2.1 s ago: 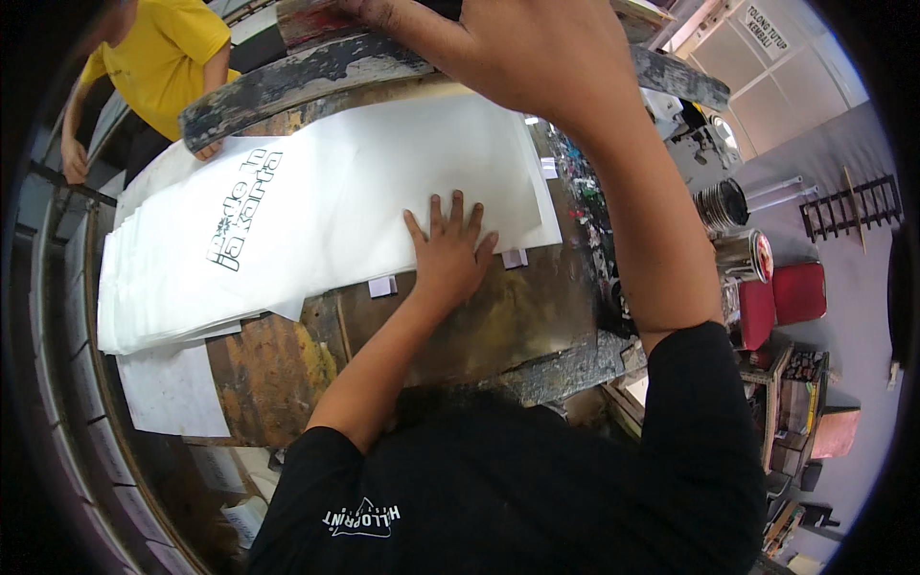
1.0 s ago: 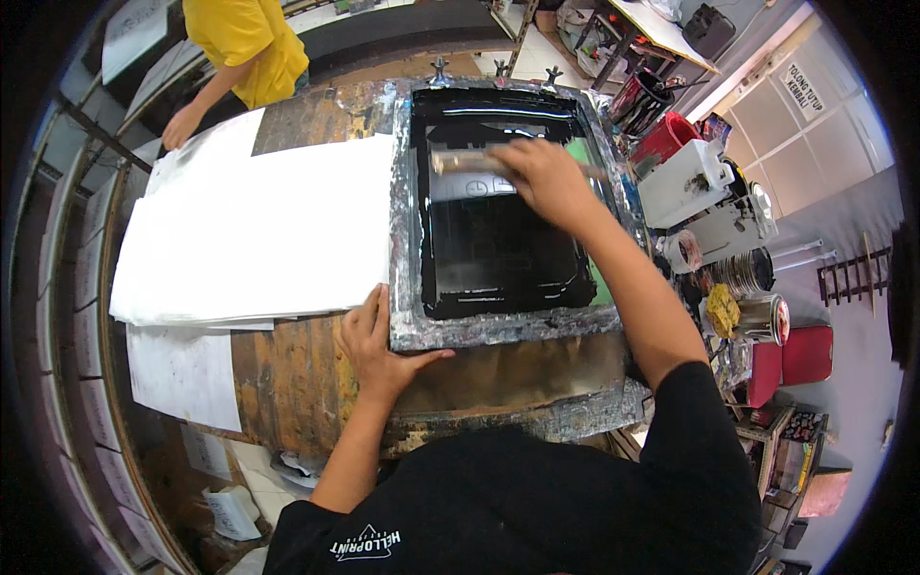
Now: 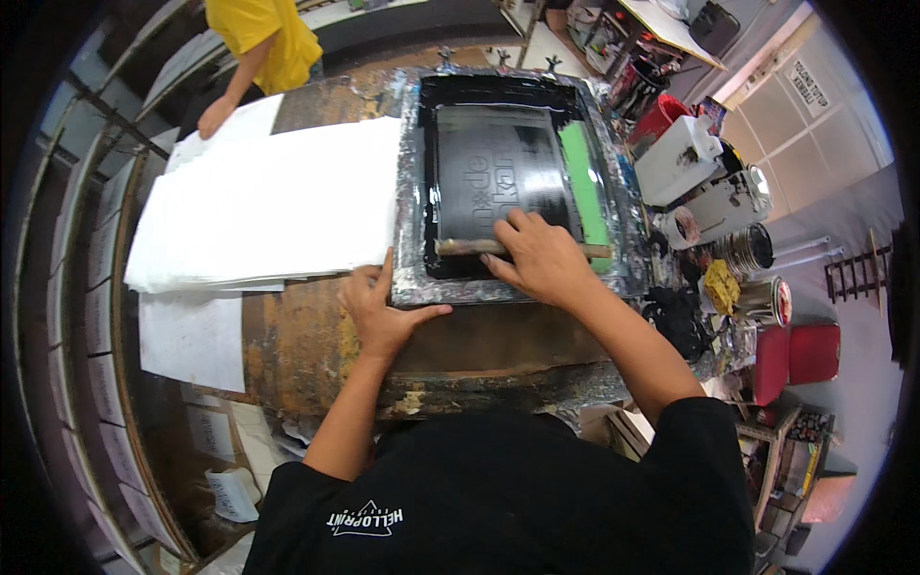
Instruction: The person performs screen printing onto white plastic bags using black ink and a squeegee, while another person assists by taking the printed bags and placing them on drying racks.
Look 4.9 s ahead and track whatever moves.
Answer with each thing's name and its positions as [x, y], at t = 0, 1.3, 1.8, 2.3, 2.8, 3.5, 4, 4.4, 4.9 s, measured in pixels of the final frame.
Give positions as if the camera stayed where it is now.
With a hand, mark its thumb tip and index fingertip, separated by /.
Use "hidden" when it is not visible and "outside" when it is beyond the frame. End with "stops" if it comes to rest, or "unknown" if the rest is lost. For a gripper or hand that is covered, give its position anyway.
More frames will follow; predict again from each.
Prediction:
ink-stained screen printing frame: [510, 184] [541, 31] [542, 33] [473, 57] [514, 181] [509, 187] [535, 143] [516, 51] [543, 58]
wooden squeegee: [523, 249] [552, 7] [545, 107] [535, 187] [526, 244] [508, 130] [556, 143] [564, 28] hidden
white plastic bag: hidden [501, 192] [488, 193] [485, 190] hidden hidden [494, 233] [498, 172] [333, 182]
left hand: [447, 309]/[391, 250] [532, 249]/[520, 212] [547, 254]/[541, 218] [560, 255]/[548, 217] [444, 297]/[389, 237] [438, 321]/[390, 261] [434, 226]/[364, 175] [476, 251]/[422, 200] [393, 229]/[389, 200]
right hand: [491, 267]/[505, 242] outside/[543, 21] outside/[550, 14] outside/[535, 22] [501, 263]/[510, 238] [474, 144]/[488, 134] [508, 156]/[538, 131] outside/[552, 31] outside/[550, 34]

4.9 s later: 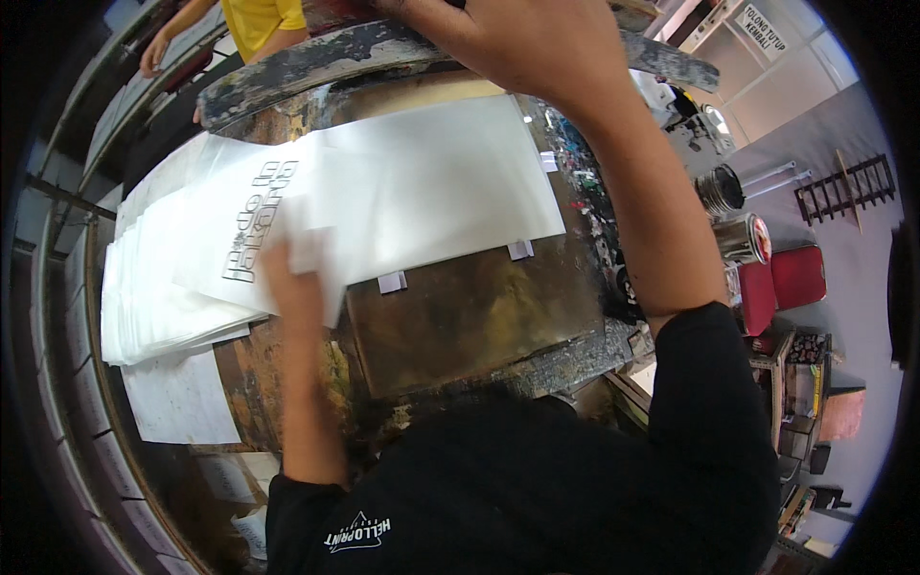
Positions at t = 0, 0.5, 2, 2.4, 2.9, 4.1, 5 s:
ink-stained screen printing frame: [453, 36] [461, 32] [451, 177] [442, 174] [384, 85] [444, 42] [440, 45]
wooden squeegee: hidden hidden [471, 248] [479, 248] [420, 35] hidden hidden
white plastic bag: [259, 227] [241, 236] hidden hidden hidden hidden hidden
white plastic bag: [446, 184] [449, 186] hidden hidden [392, 189] [270, 202] hidden
left hand: [341, 248]/[330, 219] [499, 234]/[491, 200] [410, 324]/[349, 272] [407, 299]/[336, 251] [432, 254]/[363, 229] [493, 239]/[485, 203] [503, 240]/[497, 205]
right hand: outside/[459, 7] outside/[453, 11] [453, 274]/[443, 244] [451, 265]/[462, 236] [386, 54]/[430, 16] outside/[455, 16] [325, 23]/[441, 42]

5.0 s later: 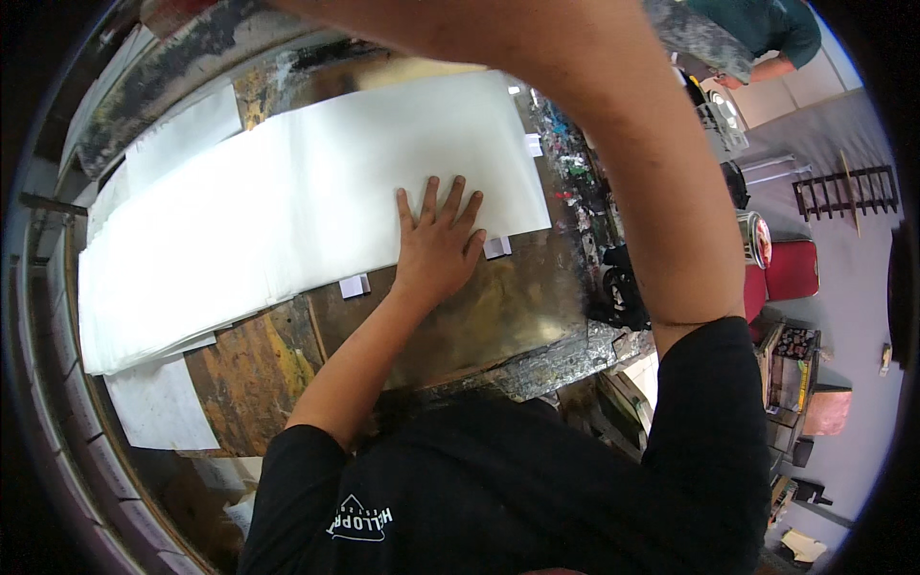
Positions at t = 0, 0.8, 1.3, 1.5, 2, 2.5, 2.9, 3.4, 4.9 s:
ink-stained screen printing frame: [359, 22] [422, 172] [422, 167] [422, 159] [422, 164] [330, 27] [348, 35] [404, 32] [422, 167]
wooden squeegee: hidden [452, 277] [404, 86] [401, 58] [455, 237] [437, 179] [415, 109] outside [412, 121]
white plastic bag: [417, 170] hidden hidden hidden hidden [348, 186] [279, 207] [173, 288] [173, 288]
white plastic bag: hidden hidden hidden hidden hidden hidden [450, 192] [413, 193] hidden
left hand: [478, 233]/[473, 193] [379, 325]/[305, 274] [379, 336]/[306, 281] [376, 327]/[300, 278] [351, 296]/[274, 255] [386, 271]/[318, 229] [203, 255]/[174, 238] [451, 233]/[431, 186] [375, 330]/[303, 278]
right hand: [187, 31]/[367, 15] [424, 298]/[421, 266] [369, 103]/[379, 85] [362, 70]/[377, 55] [411, 246]/[432, 208] outside outside outside [377, 143]/[388, 123]

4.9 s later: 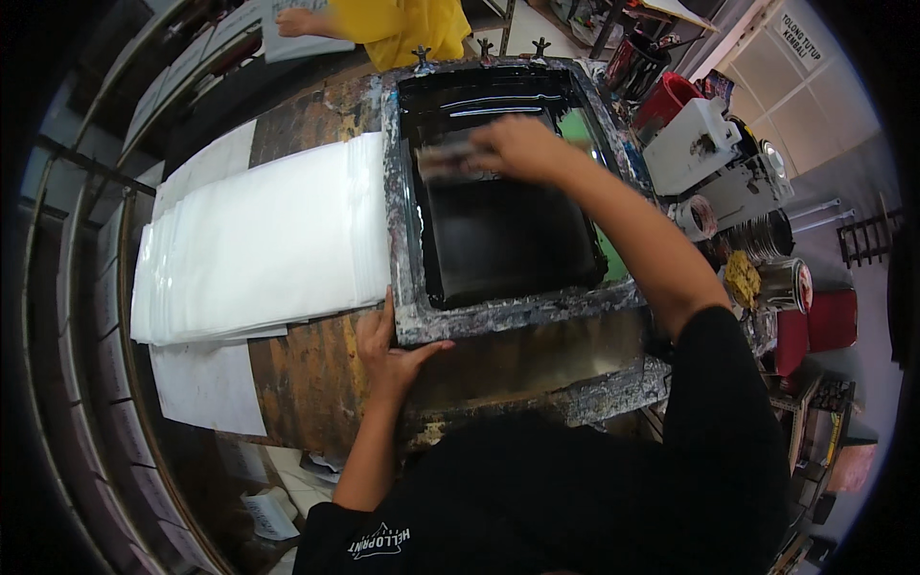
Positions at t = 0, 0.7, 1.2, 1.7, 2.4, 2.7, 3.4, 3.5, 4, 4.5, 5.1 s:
ink-stained screen printing frame: [510, 198] [494, 82] [528, 70] [548, 107] [510, 195] [507, 197] [521, 183] [526, 169] [490, 54] [535, 82] [503, 90]
wooden squeegee: [503, 155] [546, 34] [552, 36] [578, 61] [494, 115] [499, 144] [552, 205] [558, 151] hidden hidden [532, 45]
white plastic bag: hidden [488, 201] [353, 221] [291, 234] [291, 234] [291, 234] [291, 234] [291, 234] hidden hidden hidden
white plastic bag: hidden hidden [537, 217] [507, 212] hidden hidden [491, 297] [491, 297] [473, 185] [308, 224] [308, 224]
white plastic bag: hidden hidden hidden hidden hidden hidden hidden hidden hidden [504, 202] [491, 215]
left hand: [449, 344]/[388, 286] [474, 304]/[406, 251] [331, 250]/[303, 225] [538, 258]/[540, 227] [452, 343]/[390, 289] [453, 352]/[393, 293] [435, 294]/[353, 236] [458, 287]/[375, 229] [382, 226]/[347, 198] [542, 262]/[541, 224] [529, 250]/[497, 196]
right hand: [471, 171]/[480, 154] outside/[553, 39] outside/[551, 35] [467, 39]/[538, 52] [480, 128]/[467, 110] [471, 159]/[474, 140] [500, 235]/[523, 195] [483, 175]/[524, 134] outside/[530, 22] [451, 6]/[545, 47] [469, 72]/[522, 48]

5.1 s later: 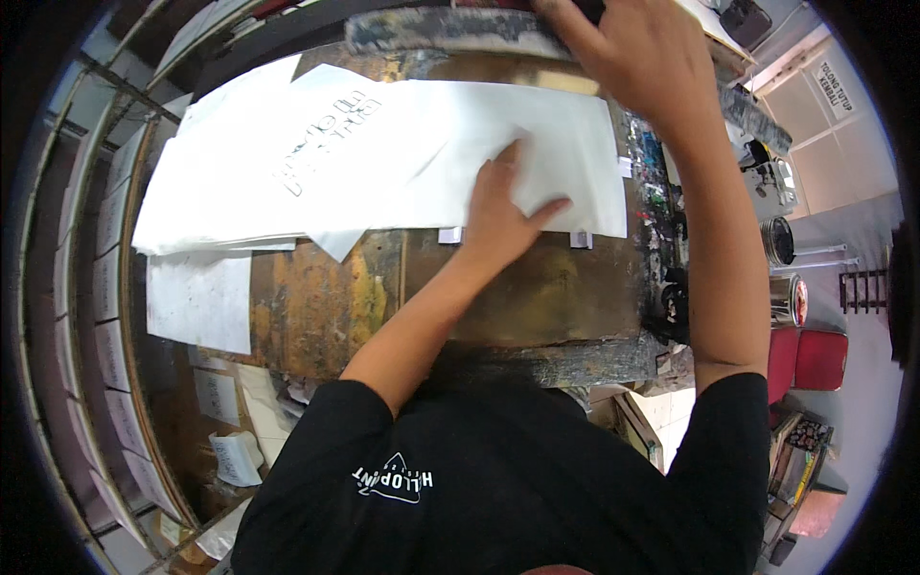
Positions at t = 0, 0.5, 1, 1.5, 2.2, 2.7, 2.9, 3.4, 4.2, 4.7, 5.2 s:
ink-stained screen printing frame: [553, 36] [524, 146] [520, 149] [528, 87] [554, 20] [577, 42] [571, 25] [571, 45] [531, 154] [529, 154] [546, 136]
wooden squeegee: [582, 7] [538, 239] [529, 93] [583, 97] hidden hidden hidden hidden [526, 80] [534, 223] [565, 172]
white plastic bag: [517, 158] [516, 171] [515, 183] [514, 196] [420, 132] [369, 14] stops
white plastic bag: hidden hidden hidden hidden [572, 123] [525, 157] [528, 154] [520, 156] hidden hidden [491, 224]
left hand: [547, 199]/[525, 146] [466, 282]/[415, 218] [461, 286]/[411, 219] [486, 225]/[417, 162] [311, 168]/[286, 149] [563, 223]/[556, 180] [571, 225]/[561, 182] [576, 222]/[570, 187] [458, 285]/[410, 220] [458, 282]/[412, 218] [454, 218]/[391, 165]
right hand: [531, 14]/[573, 10] [523, 257]/[519, 224] [505, 107]/[520, 99] [549, 99]/[574, 74] outside outside outside/[589, 3] outside/[586, 7] [509, 87]/[500, 69] [512, 233]/[509, 203] [524, 190]/[545, 165]

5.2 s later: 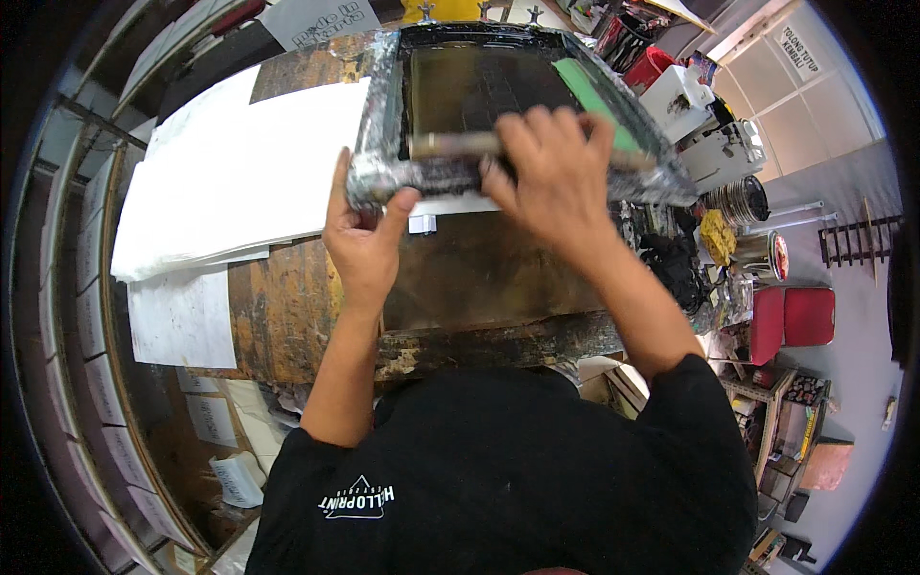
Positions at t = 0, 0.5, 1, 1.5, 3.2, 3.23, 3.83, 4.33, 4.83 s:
ink-stained screen printing frame: [503, 115] [497, 2] [511, 3] [517, 28] [503, 99] [508, 95] outside [507, 92] [492, 138]
wooden squeegee: [525, 147] [530, 102] [535, 53] [539, 2] [537, 101] [540, 86] outside [539, 94] [483, 60]
white plastic bag: [457, 206] [482, 124] [290, 165] [273, 27] [273, 27] [273, 27] [273, 27] hidden hidden
white plastic bag: hidden hidden [491, 121] [483, 144] [469, 180] [469, 180] [467, 99] [268, 128] [268, 128]
left hand: [420, 205]/[355, 161] [461, 178]/[402, 142] [230, 192]/[202, 179] [515, 201]/[517, 173] [429, 194]/[350, 147] [435, 193]/[352, 147] [366, 157]/[338, 133] [409, 191]/[353, 128] [430, 279]/[380, 220]
right hand: [486, 169]/[505, 142] outside outside outside [496, 126]/[519, 87] [494, 108]/[518, 66] outside [488, 111]/[511, 40] [463, 68]/[458, 51]

